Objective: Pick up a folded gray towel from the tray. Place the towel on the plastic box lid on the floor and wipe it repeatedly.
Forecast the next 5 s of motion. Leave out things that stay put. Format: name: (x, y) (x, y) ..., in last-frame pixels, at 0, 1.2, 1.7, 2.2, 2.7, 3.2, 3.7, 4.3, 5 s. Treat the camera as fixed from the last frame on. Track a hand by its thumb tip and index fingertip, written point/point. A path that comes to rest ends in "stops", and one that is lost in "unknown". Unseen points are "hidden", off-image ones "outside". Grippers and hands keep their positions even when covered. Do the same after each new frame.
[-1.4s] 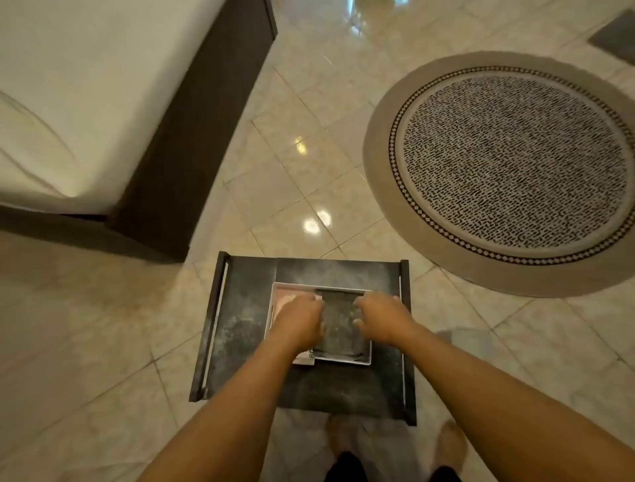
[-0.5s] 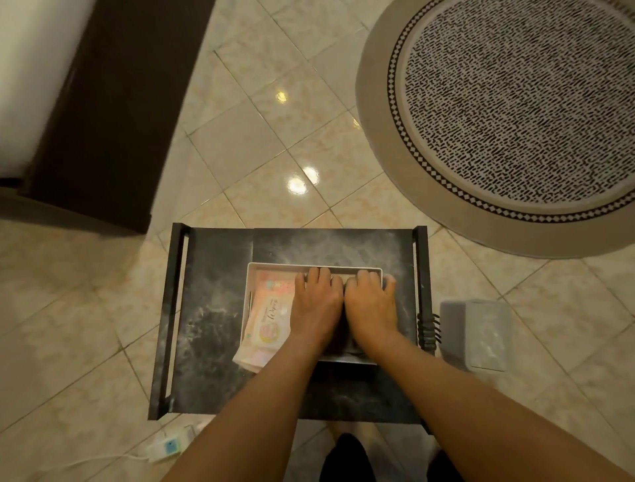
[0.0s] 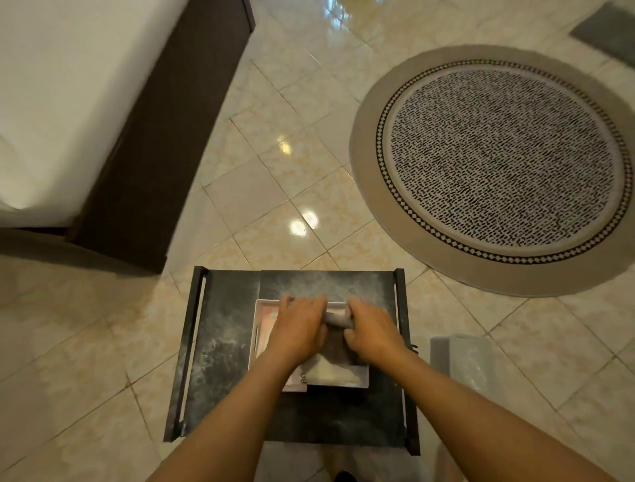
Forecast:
folded gray towel: (337, 333) outside outside (598, 358) (498, 354) (495, 411) (505, 437) (478, 380) (468, 375)
left hand: (327, 320)/(327, 314) outside outside (587, 382)/(557, 295) (487, 366)/(477, 317) (484, 423)/(475, 375) (489, 447)/(483, 400) (467, 386)/(460, 347) (460, 386)/(448, 349)
right hand: (345, 329)/(347, 319) outside outside outside/(608, 320) (522, 375)/(506, 330) (526, 434)/(509, 389) (533, 462)/(520, 416) (493, 395)/(488, 361) (488, 395)/(484, 358)

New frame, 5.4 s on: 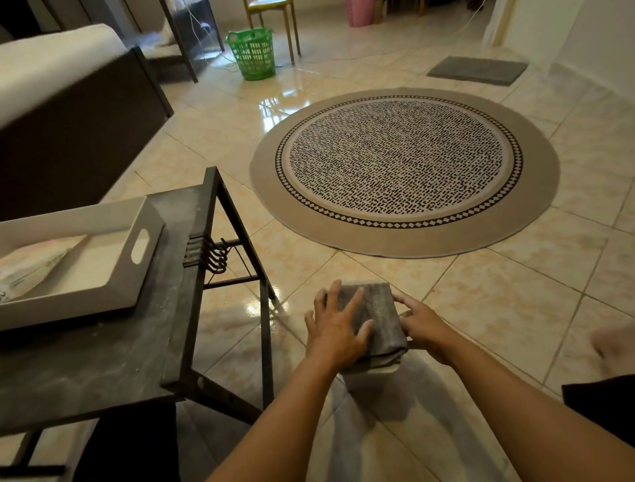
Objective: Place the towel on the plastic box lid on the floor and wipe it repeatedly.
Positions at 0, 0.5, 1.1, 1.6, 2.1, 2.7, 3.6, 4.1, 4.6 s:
folded gray towel: (367, 324) (355, 330) (355, 339) (354, 334) (351, 332) (355, 341) (354, 351) (351, 348) (349, 339)
left hand: (373, 322)/(362, 285) (382, 323)/(374, 289) (381, 331)/(371, 296) (378, 319)/(372, 287) (374, 316)/(368, 284) (378, 328)/(371, 296) (380, 341)/(372, 307) (374, 335)/(365, 302) (375, 334)/(369, 299)
right hand: (392, 320)/(387, 295) (389, 333)/(381, 292) (390, 331)/(378, 290) (393, 333)/(376, 293) (391, 333)/(377, 293) (391, 332)/(377, 294) (394, 341)/(377, 296) stops

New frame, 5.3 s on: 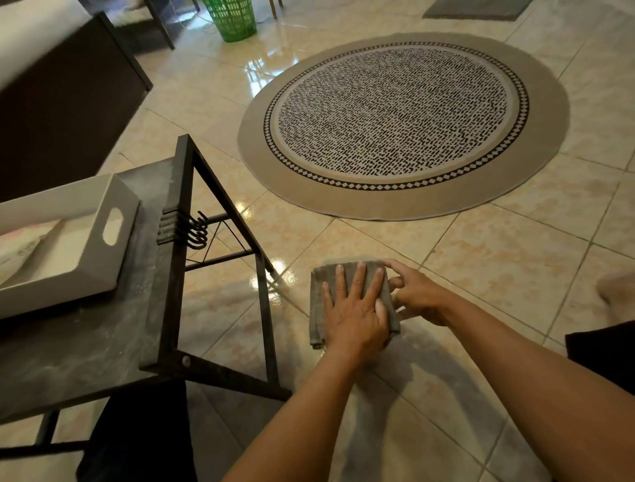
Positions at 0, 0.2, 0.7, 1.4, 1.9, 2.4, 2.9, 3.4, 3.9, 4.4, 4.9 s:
folded gray towel: (353, 305) (344, 302) (347, 311) (343, 308) (354, 306) (357, 311) (357, 311) (354, 310) (365, 307) (359, 303) (337, 302)
plastic box with lid: (357, 315) (363, 308) (372, 304) (371, 308) (362, 310) (360, 315) (354, 310) (354, 313) (358, 310) (351, 308) (350, 305)
left hand: (379, 297)/(375, 262) (366, 292)/(354, 258) (379, 303)/(370, 267) (376, 303)/(370, 268) (380, 298)/(373, 262) (385, 300)/(375, 265) (385, 297)/(373, 264) (385, 300)/(374, 265) (400, 302)/(396, 268) (389, 293)/(380, 259) (361, 285)/(348, 253)
right hand: (392, 307)/(374, 261) (390, 307)/(383, 260) (388, 321)/(410, 281) (406, 290)/(390, 262) (401, 299)/(385, 268) (400, 298)/(385, 269) (400, 298)/(385, 266) (402, 303)/(385, 267) (402, 312)/(383, 268) (404, 308)/(384, 270) (401, 306)/(383, 268)

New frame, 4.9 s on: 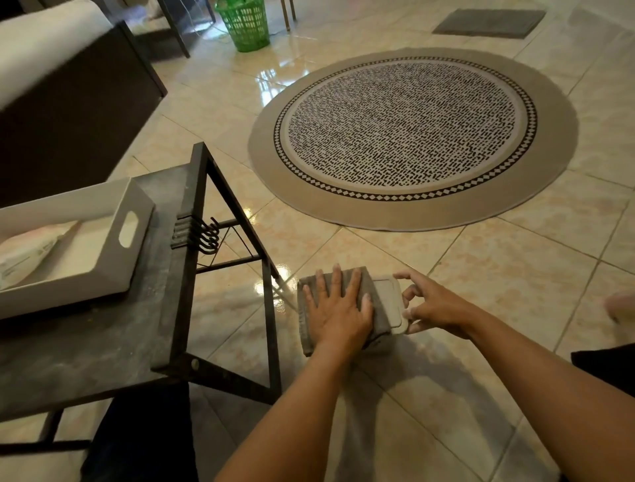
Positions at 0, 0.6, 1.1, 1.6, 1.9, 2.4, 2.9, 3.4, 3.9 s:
folded gray towel: (342, 311) (338, 323) (346, 313) (360, 315) (341, 328) (341, 304) (351, 305) (361, 307) (359, 316)
plastic box with lid: (358, 315) (360, 314) (363, 314) (348, 315) (357, 313) (365, 310) (369, 317) (377, 333) (378, 344)
left hand: (367, 295)/(354, 263) (366, 310)/(355, 276) (367, 297)/(361, 266) (384, 298)/(380, 267) (364, 309)/(350, 277) (356, 277)/(338, 251) (370, 300)/(355, 267) (382, 300)/(362, 267) (381, 305)/(363, 284)
right hand: (406, 317)/(389, 279) (403, 316)/(387, 280) (405, 317)/(389, 281) (406, 319)/(387, 280) (403, 316)/(388, 279) (402, 323)/(406, 285) (400, 283)/(386, 275) (408, 323)/(392, 295) (410, 334)/(402, 299)

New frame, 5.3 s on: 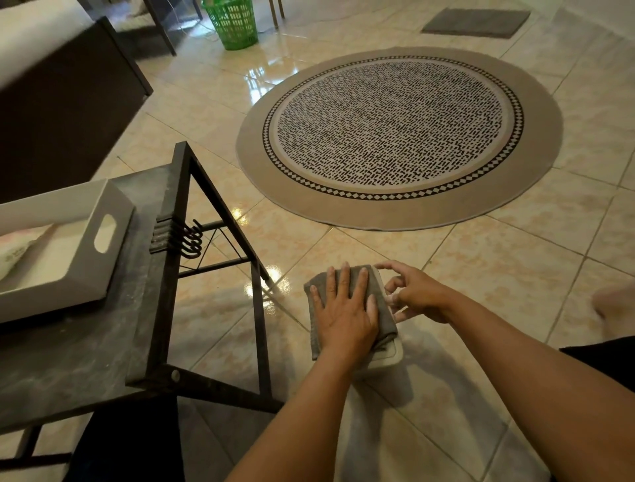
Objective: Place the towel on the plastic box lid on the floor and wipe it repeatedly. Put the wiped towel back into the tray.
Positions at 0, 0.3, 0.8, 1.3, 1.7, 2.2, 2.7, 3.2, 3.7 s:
folded gray towel: (350, 312) (356, 318) (356, 316) (355, 348) (359, 332) (355, 318) (355, 315) (304, 254) (16, 217)
left hand: (371, 295)/(360, 263) (383, 303)/(375, 270) (383, 302)/(373, 268) (379, 337)/(368, 297) (387, 315)/(378, 280) (382, 303)/(374, 270) (335, 306)/(323, 315) (270, 225)/(257, 218) outside
right hand: (391, 303)/(373, 268) (393, 305)/(371, 269) (392, 308)/(371, 272) (388, 305)/(373, 271) (395, 314)/(373, 273) (394, 313)/(373, 273) (397, 313)/(375, 271) (314, 206)/(316, 193) (52, 210)/(33, 170)

